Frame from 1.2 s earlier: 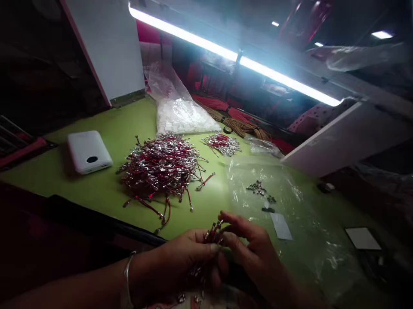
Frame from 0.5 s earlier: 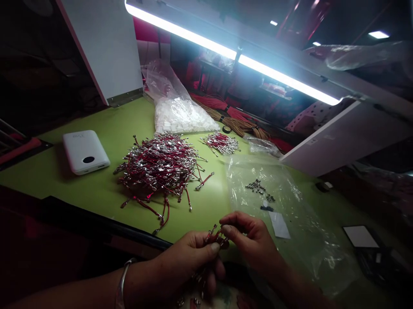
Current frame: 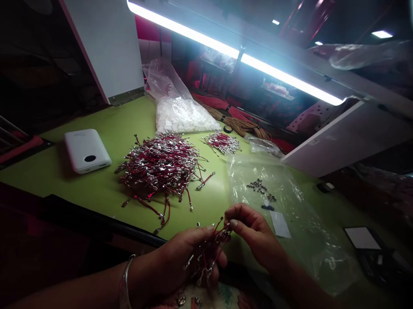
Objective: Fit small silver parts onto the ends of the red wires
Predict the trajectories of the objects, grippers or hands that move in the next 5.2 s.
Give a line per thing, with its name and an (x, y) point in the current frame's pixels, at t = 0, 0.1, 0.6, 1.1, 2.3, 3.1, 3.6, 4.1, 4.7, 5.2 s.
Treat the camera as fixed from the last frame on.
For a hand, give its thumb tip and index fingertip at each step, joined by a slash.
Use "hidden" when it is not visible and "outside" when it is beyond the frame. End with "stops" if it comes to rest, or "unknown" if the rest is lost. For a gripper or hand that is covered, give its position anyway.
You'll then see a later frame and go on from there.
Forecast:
bundle of red wires with silver terminals: (208, 251) (208, 251) (208, 247) (207, 241) (208, 237) (207, 241) (210, 251) (206, 249) (210, 239) (207, 229)
left hand: (214, 227)/(226, 258) (214, 230)/(228, 251) (216, 228)/(228, 243) (226, 239)/(226, 247) (229, 240)/(218, 242) (225, 240)/(224, 243) (227, 264)/(229, 268) (234, 257)/(233, 253) (224, 244)/(224, 248) (227, 233)/(223, 234)
right hand: (230, 222)/(229, 219) (230, 221)/(230, 220) (238, 234)/(232, 235) (232, 225)/(229, 227) (228, 239)/(236, 252) (222, 249)/(224, 261) (231, 231)/(222, 222) (218, 274)/(205, 230) (254, 192)/(249, 183) (254, 206)/(247, 203)

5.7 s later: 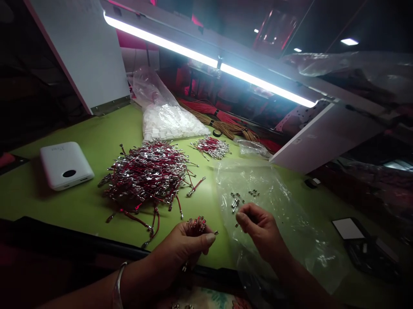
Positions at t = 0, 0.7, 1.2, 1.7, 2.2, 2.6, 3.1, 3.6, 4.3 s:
bundle of red wires with silver terminals: (196, 232) (196, 237) (196, 232) (196, 231) (200, 237) (201, 240) (195, 233) (200, 234) (201, 242)
small silver-capped fuse: (237, 224) (220, 243) (220, 228) (217, 228) (223, 241) (225, 254) (221, 240) (224, 246) (227, 261)
small silver-capped fuse: hidden hidden hidden (244, 204) (217, 235) (214, 247) (211, 235) (214, 235) hidden
small silver-capped fuse: hidden hidden hidden hidden hidden hidden hidden (237, 206) (216, 243)
left hand: (217, 235)/(211, 239) (219, 244)/(207, 252) (212, 233)/(205, 243) (206, 232)/(203, 239) (214, 241)/(210, 251) (214, 244)/(207, 257) (207, 228)/(201, 235) (209, 233)/(203, 245) (214, 244)/(202, 256)
right hand: (237, 213)/(239, 222) (222, 236)/(227, 248) (237, 213)/(236, 213) (250, 208)/(245, 210) (217, 230)/(220, 232) (215, 242)/(219, 250) (233, 218)/(229, 213) (244, 207)/(237, 209) (219, 236)/(222, 243)

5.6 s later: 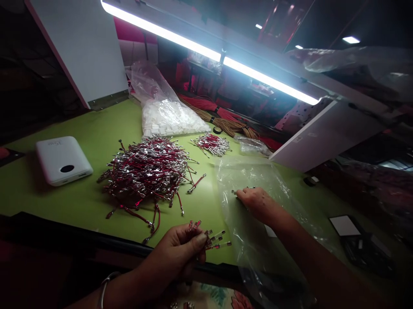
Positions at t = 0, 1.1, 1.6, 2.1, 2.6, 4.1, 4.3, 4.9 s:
bundle of red wires with silver terminals: (200, 234) (203, 249) (196, 235) (199, 234) (201, 238) (201, 243) (206, 247) (205, 250)
small silver-capped fuse: (225, 245) (228, 272) (223, 249) (224, 248) hidden hidden hidden hidden
small silver-capped fuse: (237, 196) (214, 248) (214, 240) (219, 234) hidden hidden hidden hidden
small silver-capped fuse: hidden hidden hidden (233, 191) (216, 232) hidden hidden hidden
small silver-capped fuse: hidden hidden hidden hidden hidden (234, 209) (210, 233) (209, 242)
left hand: (210, 234)/(204, 246) (215, 247)/(206, 262) (207, 232)/(198, 245) (209, 232)/(203, 243) (213, 238)/(207, 247) (211, 239)/(207, 258) (216, 243)/(206, 266) (209, 239)/(201, 266)
right hand: (247, 199)/(242, 203) (218, 244)/(220, 249) (216, 239)/(219, 241) (245, 196)/(240, 200) (218, 227)/(221, 229) (234, 206)/(235, 212) (213, 225)/(214, 228) (209, 241)/(212, 247)

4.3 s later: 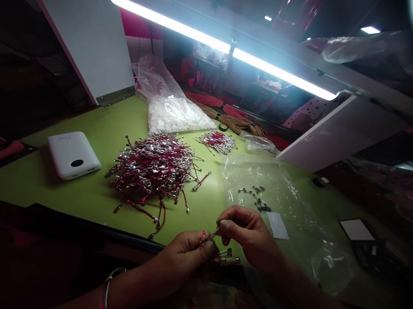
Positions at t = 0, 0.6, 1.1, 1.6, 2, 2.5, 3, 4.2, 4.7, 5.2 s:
bundle of red wires with silver terminals: (212, 245) (211, 248) (208, 240) (212, 250) (215, 265) (208, 241) (212, 247) (214, 246) (218, 256) (216, 273)
small silver-capped fuse: (216, 232) (214, 240) hidden hidden hidden hidden hidden hidden hidden hidden
small silver-capped fuse: hidden hidden (254, 201) (213, 235) (214, 249) hidden hidden hidden hidden hidden
small silver-capped fuse: hidden hidden hidden hidden hidden hidden hidden (251, 193) (224, 220) (210, 249)
left hand: (222, 243)/(212, 264) (216, 237)/(207, 264) (212, 234)/(205, 252) (219, 245)/(213, 267) (222, 255)/(216, 283) (215, 235)/(202, 253) (215, 239)/(209, 262) (215, 237)/(204, 257) (219, 242)/(209, 266) (219, 257)/(217, 282)
right hand: (220, 223)/(221, 227) (215, 240)/(218, 246) (260, 208)/(254, 208) (215, 232)/(217, 227) (216, 244)/(219, 252) (230, 213)/(226, 213) (238, 190)/(233, 191) (251, 194)/(249, 193) (224, 210)/(226, 216) (212, 245)/(215, 254)

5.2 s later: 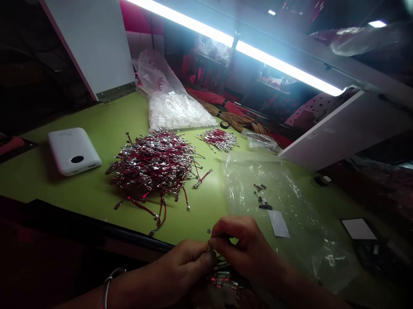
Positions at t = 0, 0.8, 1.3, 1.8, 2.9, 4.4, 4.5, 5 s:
bundle of red wires with silver terminals: (216, 270) (224, 142) (224, 136) (221, 135) hidden hidden hidden hidden
small bunch of red wires: (203, 178) (203, 178) (203, 178) (203, 178) (206, 173) (226, 199) (225, 199) (228, 211)
left hand: (220, 254)/(218, 279) (223, 147)/(217, 151) (223, 140)/(225, 136) (221, 137)/(222, 132) (207, 179)/(201, 181) (241, 192)/(235, 191) (237, 193)/(232, 194) (240, 209)/(235, 210)
right hand: (213, 242)/(216, 251) (240, 202)/(238, 207) (236, 203)/(234, 209) (234, 204)/(233, 212) (234, 207)/(232, 214) (227, 212)/(230, 223) (228, 213)/(230, 223) (227, 215)/(232, 227)

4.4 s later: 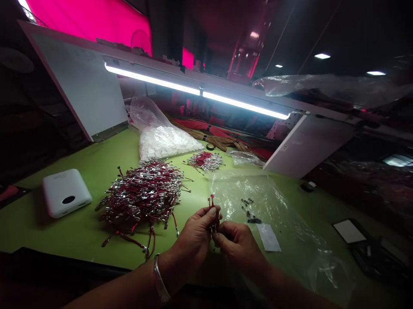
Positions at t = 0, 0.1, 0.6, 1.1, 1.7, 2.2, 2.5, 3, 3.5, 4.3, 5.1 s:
small bunch of red wires: (212, 220) (211, 220) (215, 231) (215, 240) (218, 258) (216, 264) (215, 257) (211, 260) (212, 267) (203, 246) (208, 253)
small silver-capped fuse: hidden hidden hidden hidden (246, 209) (236, 228) (224, 254) (221, 262) (223, 269) (216, 241) (223, 253)
left hand: (222, 211)/(219, 210) (220, 212)/(216, 214) (224, 228)/(221, 230) (226, 245)/(224, 249) (228, 265)/(225, 268) (226, 260)/(219, 274) (224, 254)/(216, 267) (221, 259)/(213, 276) (223, 268)/(212, 285) (214, 244)/(208, 260) (217, 250)/(214, 267)
right hand: (213, 233)/(218, 244) (215, 234)/(219, 244) (214, 236)/(221, 248) (222, 235)/(220, 237) (252, 214)/(247, 214) (236, 223)/(240, 230) (225, 245)/(230, 253) (227, 256)/(230, 267) (226, 264)/(231, 276) (245, 234)/(238, 228) (218, 238)/(221, 239)

